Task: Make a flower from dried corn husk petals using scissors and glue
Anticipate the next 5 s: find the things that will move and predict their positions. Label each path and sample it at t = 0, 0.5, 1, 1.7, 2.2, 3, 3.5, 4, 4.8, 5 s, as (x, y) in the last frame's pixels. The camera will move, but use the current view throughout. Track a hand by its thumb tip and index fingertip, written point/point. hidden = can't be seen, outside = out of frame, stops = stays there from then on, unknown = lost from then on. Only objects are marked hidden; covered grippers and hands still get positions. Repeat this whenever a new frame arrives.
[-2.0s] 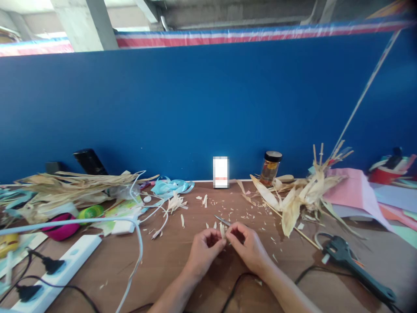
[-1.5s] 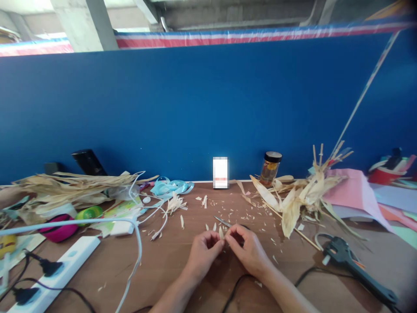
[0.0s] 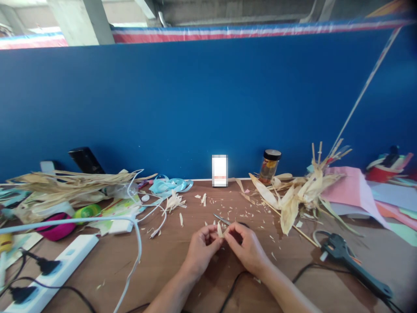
small corn husk petal pair: (220, 231) (222, 230) (223, 231) (222, 230) (220, 230) (215, 227) (216, 224) (189, 211) (201, 217) (203, 218)
left hand: (225, 239)/(224, 230) (227, 240)/(225, 239) (227, 241)/(226, 239) (225, 240)/(221, 244) (222, 236)/(221, 244) (219, 234)/(218, 237) (218, 233)/(216, 231) (195, 217)/(192, 215) (204, 222)/(204, 222) (206, 223)/(205, 222)
right hand: (228, 234)/(227, 240) (229, 232)/(228, 237) (229, 231)/(229, 237) (229, 231)/(229, 237) (227, 232)/(227, 235) (279, 223)/(274, 218) (379, 281)/(371, 270) (247, 257)/(241, 251) (265, 256)/(257, 251) (299, 268)/(288, 258)

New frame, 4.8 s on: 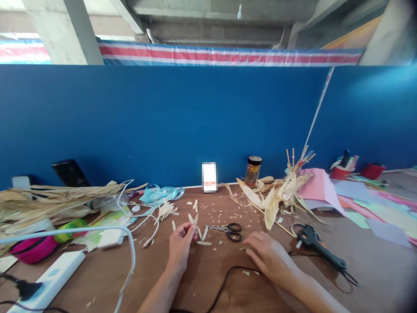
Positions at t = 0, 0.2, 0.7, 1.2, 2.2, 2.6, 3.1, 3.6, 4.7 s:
small corn husk petal pair: (194, 221) (195, 222) (195, 221) (196, 221) (196, 221) (197, 221) (197, 221) (201, 224) (200, 221)
dark hot glue gun: (315, 243) (315, 243) (315, 243) (313, 241) (348, 232) (295, 231) (227, 213) (225, 229) (224, 232)
left hand: (197, 225)/(196, 225) (198, 226)/(197, 225) (200, 227)/(196, 225) (199, 227)/(196, 225) (199, 227)/(196, 225) (200, 228)/(198, 225) (199, 227)/(200, 224) stops
right hand: (251, 249)/(244, 246) (278, 255)/(270, 249) (321, 252)/(320, 243) (318, 249)/(318, 243) (343, 242)/(338, 242) (298, 246)/(292, 251) (230, 222)/(224, 224) (223, 239)/(219, 237) (224, 241)/(218, 242)

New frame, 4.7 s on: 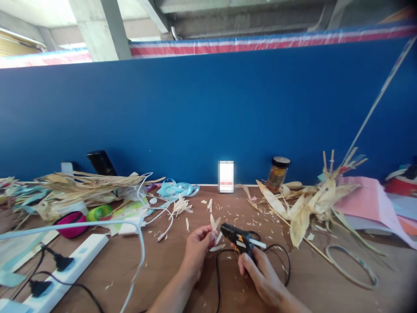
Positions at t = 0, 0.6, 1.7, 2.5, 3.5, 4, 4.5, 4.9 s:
right hand: (242, 252)/(235, 251) (243, 252)/(242, 270) (242, 252)/(242, 272) (242, 251)/(242, 272) (242, 250)/(238, 268) (241, 250)/(234, 259) stops

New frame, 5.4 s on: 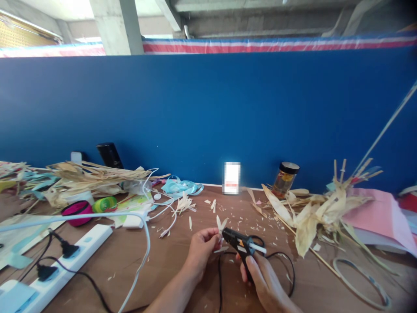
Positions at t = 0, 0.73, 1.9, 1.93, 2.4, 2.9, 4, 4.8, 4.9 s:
small corn husk petal pair: (221, 225) (221, 226) (204, 209) (201, 209) (176, 219) (226, 230) (224, 229) (227, 233) (226, 232)
dark hot glue gun: (242, 245) (245, 246) (382, 294) (382, 294) (380, 298) stops
left hand: (222, 234)/(224, 234) (223, 234)/(224, 234) (206, 219)/(203, 216) (203, 219)/(200, 215) (183, 230)/(179, 226) (227, 237)/(227, 236) (226, 236)/(224, 237) (228, 242)/(226, 241) (229, 242)/(227, 242)
right hand: (247, 254)/(238, 262) (250, 256)/(241, 266) (381, 310)/(386, 301) unknown

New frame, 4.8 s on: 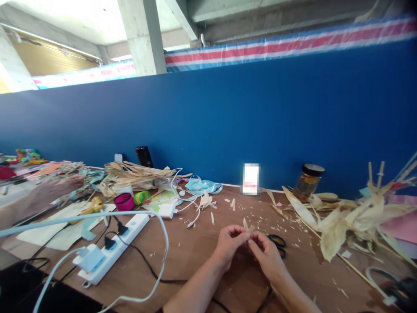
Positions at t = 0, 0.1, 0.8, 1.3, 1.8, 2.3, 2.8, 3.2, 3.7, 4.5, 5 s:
small corn husk petal pair: (248, 227) (247, 226) (247, 228) (254, 227) (258, 226) (257, 226) (254, 227) (258, 226) (252, 230) (254, 229) (274, 239)
left hand: (250, 234)/(247, 235) (250, 234)/(248, 235) (251, 235)/(247, 235) (238, 223)/(242, 228) (240, 225)/(242, 230) (242, 227)/(243, 231) (242, 227)/(243, 231) (243, 228)/(244, 231) (252, 236)/(250, 235) (250, 233)/(250, 233) (245, 228)/(247, 231)
right hand: (247, 238)/(246, 241) (247, 238)/(246, 239) (247, 242)/(246, 239) (255, 239)/(255, 237) (260, 237)/(261, 234) (259, 236)/(260, 234) (258, 238)/(258, 236) (264, 234)/(262, 234) (254, 238)/(253, 241) (258, 236)/(256, 241) (282, 248)/(283, 254)

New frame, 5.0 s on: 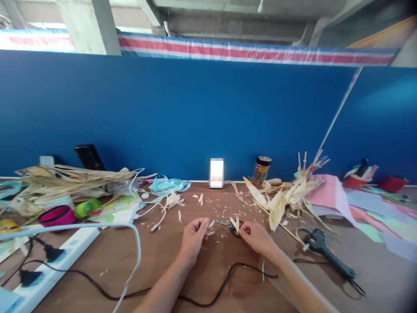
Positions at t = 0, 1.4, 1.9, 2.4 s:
left hand: (209, 220)/(211, 222) (208, 220)/(209, 226) (196, 215)/(200, 216) (205, 220)/(209, 217)
right hand: (242, 230)/(242, 235) (224, 276)/(220, 266) unknown

